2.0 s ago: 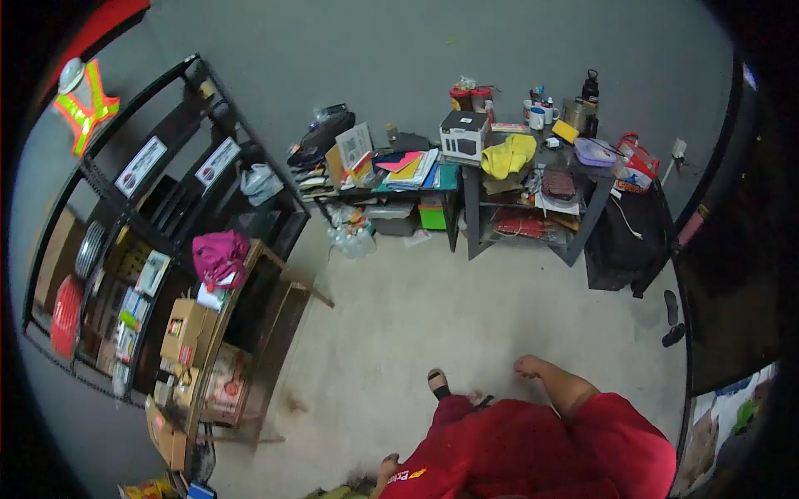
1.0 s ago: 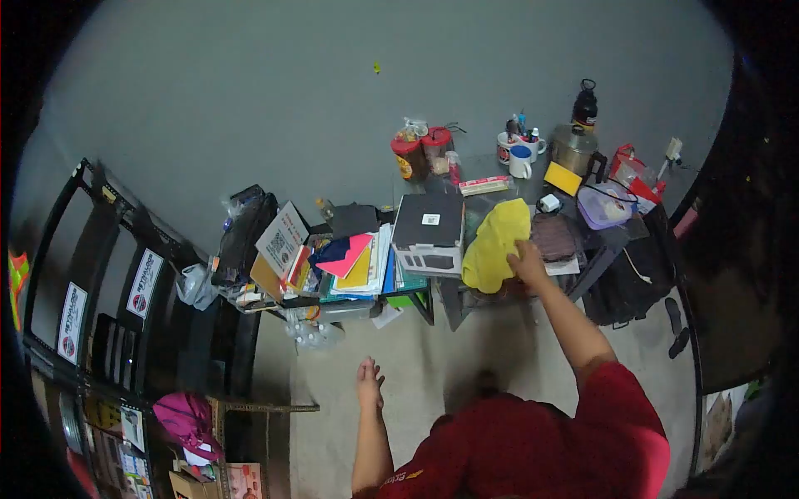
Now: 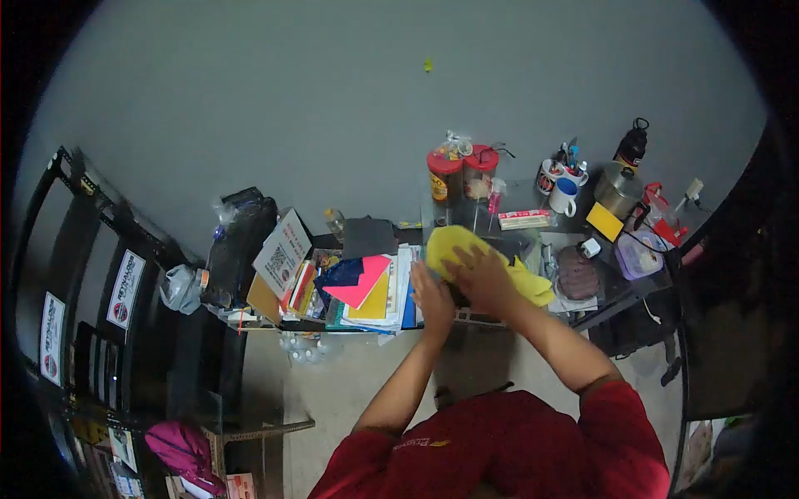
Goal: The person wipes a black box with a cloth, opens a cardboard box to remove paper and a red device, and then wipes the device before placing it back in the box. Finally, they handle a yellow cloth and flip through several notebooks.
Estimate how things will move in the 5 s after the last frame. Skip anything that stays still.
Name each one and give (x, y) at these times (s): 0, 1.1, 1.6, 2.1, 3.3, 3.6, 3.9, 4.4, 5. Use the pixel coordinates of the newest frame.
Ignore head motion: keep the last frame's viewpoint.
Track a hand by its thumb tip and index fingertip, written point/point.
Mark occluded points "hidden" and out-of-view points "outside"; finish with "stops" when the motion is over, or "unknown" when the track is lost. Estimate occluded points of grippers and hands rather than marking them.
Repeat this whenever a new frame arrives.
yellow cloth: (484, 263) (556, 292) (562, 282) stops
black and white product box: (472, 297) (483, 277) (478, 280) (475, 284) (501, 239) (527, 200) (526, 193) stops
long pink and white carton: (527, 220) (527, 220) (517, 219) (564, 183) (573, 181) stops
small pink item in clear wrapper: (496, 200) (496, 200) (496, 200) (496, 200) (568, 195) (597, 204) (577, 223) (579, 229) (594, 253)
left hand: (440, 282)/(421, 260) (443, 282)/(429, 260) (440, 283)/(420, 271) (436, 286)/(419, 276) (492, 248)/(475, 255) (522, 205)/(504, 215) (523, 200)/(506, 209) (523, 198)/(512, 209) (476, 171)/(478, 177)
right hand: (462, 284)/(449, 265) (551, 262)/(553, 246) (533, 226)/(529, 209) (576, 197)/(573, 176) (578, 193)/(578, 190) (607, 203)/(605, 202) (586, 226)/(585, 222) (587, 230)/(588, 224) (602, 253)/(603, 248)

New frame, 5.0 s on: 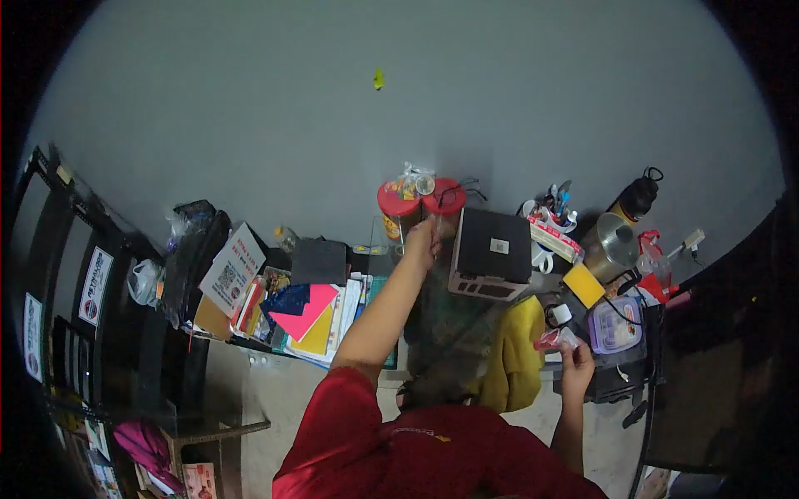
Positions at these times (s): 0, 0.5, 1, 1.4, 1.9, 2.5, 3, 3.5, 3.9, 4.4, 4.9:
yellow cloth: (514, 354) (514, 354) (514, 354) (514, 354) (514, 354) (514, 354) (514, 354) (514, 354) (514, 354) (502, 354) (459, 352)
small pink item in clear wrapper: (557, 339) (545, 327) (418, 291) (407, 244) (401, 265) (401, 264) (402, 265) (404, 266) (404, 266) (406, 262) (434, 241)
dark-framed eyeglasses: (461, 191) (461, 191) (461, 191) (461, 191) (466, 184) (584, 305) (574, 341) hidden hidden hidden hidden
left hand: (433, 218)/(435, 224) (436, 299)/(431, 289) (420, 302)/(412, 295) (408, 257)/(399, 249) (407, 274)/(396, 263) (408, 278)/(397, 264) (434, 222)/(432, 216) (451, 212)/(445, 216) (455, 284)/(449, 277) (416, 277)/(395, 258) (435, 261)/(423, 244)
right hand: (565, 346)/(569, 338) (554, 334)/(558, 325) (448, 331)/(453, 310) (498, 342)/(500, 327) (463, 194)/(460, 184) (585, 305)/(589, 303) (575, 349)/(586, 340) (530, 283)/(537, 275) (528, 281)/(532, 272) (491, 366)/(504, 342) (451, 371)/(445, 350)

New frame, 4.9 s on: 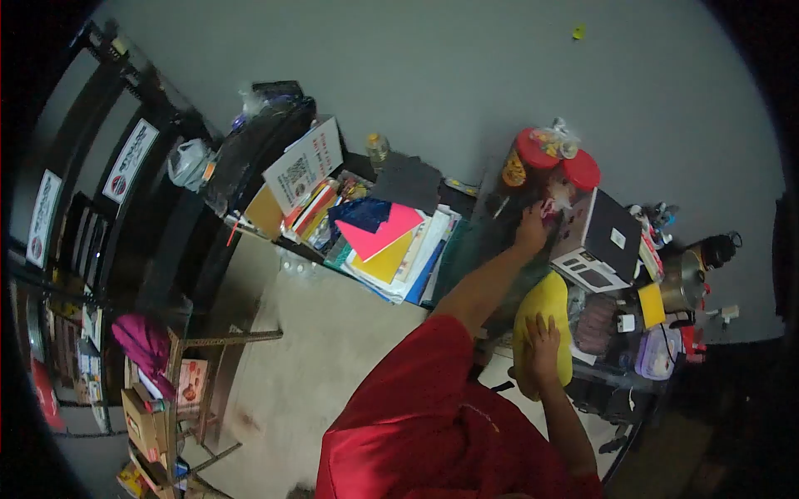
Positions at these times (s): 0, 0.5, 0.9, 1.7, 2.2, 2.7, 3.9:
yellow cloth: (543, 327) (495, 267) (498, 273) (483, 232) (492, 233) (480, 250) (448, 246)
clear bottle with yellow cap: (377, 151) (377, 151) (377, 151) (374, 148) (372, 148) (502, 166) (525, 188)
left hand: (545, 226)/(539, 204) (343, 372)/(339, 363) (357, 409)/(351, 406) (368, 163)/(354, 148) (384, 154)/(366, 137) (505, 174)/(491, 140) (327, 209)/(322, 208)
right hand: (528, 342)/(531, 319) (485, 275)/(478, 254) (488, 273)/(486, 249) (488, 266)/(486, 243) (487, 267)/(489, 245) (473, 281)/(472, 259) (465, 285)/(460, 261)

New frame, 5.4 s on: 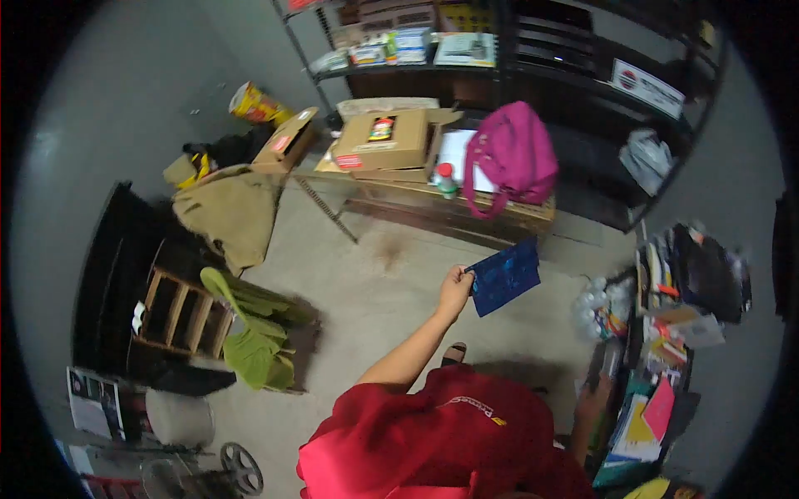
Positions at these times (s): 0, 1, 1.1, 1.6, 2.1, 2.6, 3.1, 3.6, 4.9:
yellow cloth: (649, 490) (649, 490) (649, 490) (649, 490) (649, 490) (649, 490) (649, 490) (649, 490) outside
shiny dark blue plastic pouch: (504, 277) (288, 170) (286, 158) (305, 158) (308, 157) (309, 166) stops
black power adapter: (335, 122) (335, 122) (335, 122) (330, 119) (308, 135) (299, 130) hidden hidden hidden
left hand: (469, 272)/(471, 274) (268, 193)/(270, 193) (267, 183)/(269, 183) (290, 180)/(293, 180) (297, 176)/(298, 179) (281, 195)/(279, 194) (344, 251)/(345, 251) (440, 301)/(439, 301) (614, 387)/(613, 385)
right hand: (589, 387)/(603, 373) (404, 128)/(402, 113) (378, 118)/(376, 103) (325, 122)/(327, 105) (305, 132)/(307, 118) (297, 149)/(298, 131) (411, 317)/(426, 310) (462, 413)/(479, 412) outside

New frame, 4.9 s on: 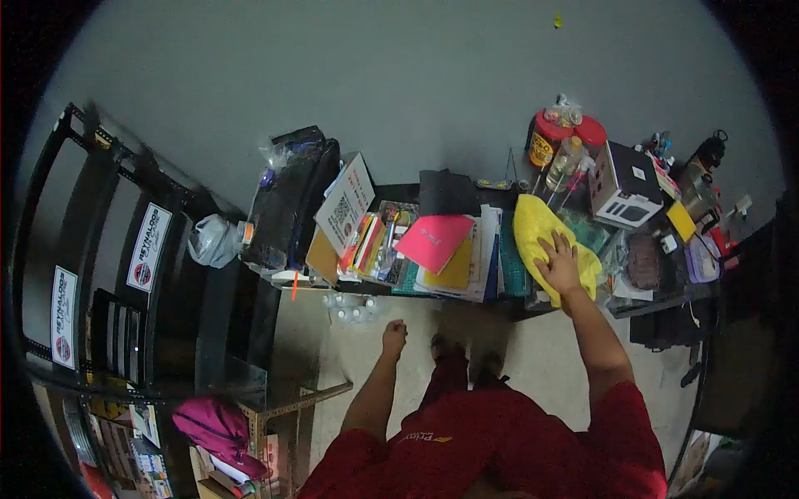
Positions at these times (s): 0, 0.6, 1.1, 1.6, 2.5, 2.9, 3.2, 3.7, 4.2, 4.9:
pink mouse pad with dark backing: (448, 193) (448, 193) (445, 192) (410, 239) (273, 368) (245, 372) (250, 384) stops
left hand: (404, 323)/(404, 320) (430, 210)/(418, 203) (442, 205)/(433, 202) (370, 268)/(363, 263) (254, 406)/(248, 407) (245, 407)/(240, 402) (258, 397)/(239, 391) (287, 405)/(263, 395) (350, 378)/(336, 366) (413, 221)/(405, 209)
right hand: (539, 264)/(542, 241) (541, 255)/(541, 235) (541, 254)/(542, 234) (540, 256)/(541, 236) (373, 370)/(364, 360) (409, 389)/(404, 377) (422, 393)/(419, 383) (433, 397)/(432, 386) (517, 294)/(517, 281) (537, 238)/(541, 223)

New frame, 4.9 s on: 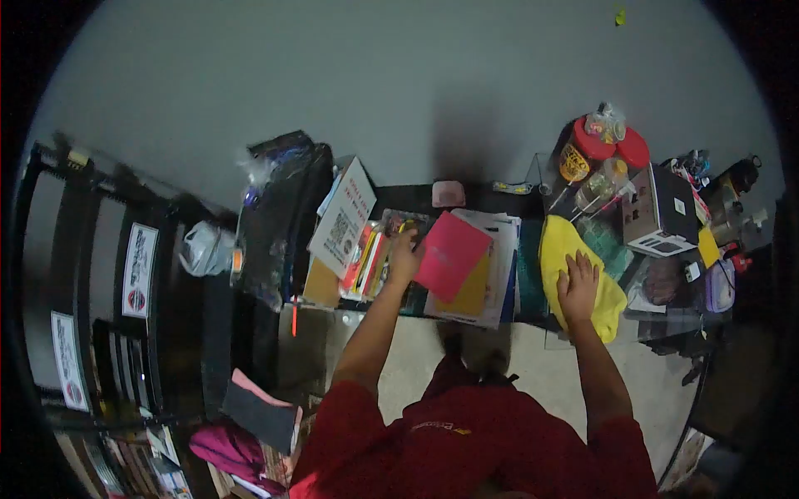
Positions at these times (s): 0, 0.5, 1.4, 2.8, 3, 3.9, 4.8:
yellow cloth: (577, 274) (580, 278) (586, 286) (585, 288) (585, 286) (614, 317) (614, 317)
small pink plastic case: (448, 195) (449, 198) (547, 268) (649, 280) stops
bright pink notebook: (449, 256) (449, 256) (449, 256) (448, 256) (446, 254) (567, 279) (568, 278)
left hand: (423, 248)/(414, 233) (444, 200)/(436, 195) (520, 285)/(520, 274) (434, 274)/(428, 273) (424, 274)/(423, 276) (531, 320)/(529, 302) (454, 303)/(433, 306)

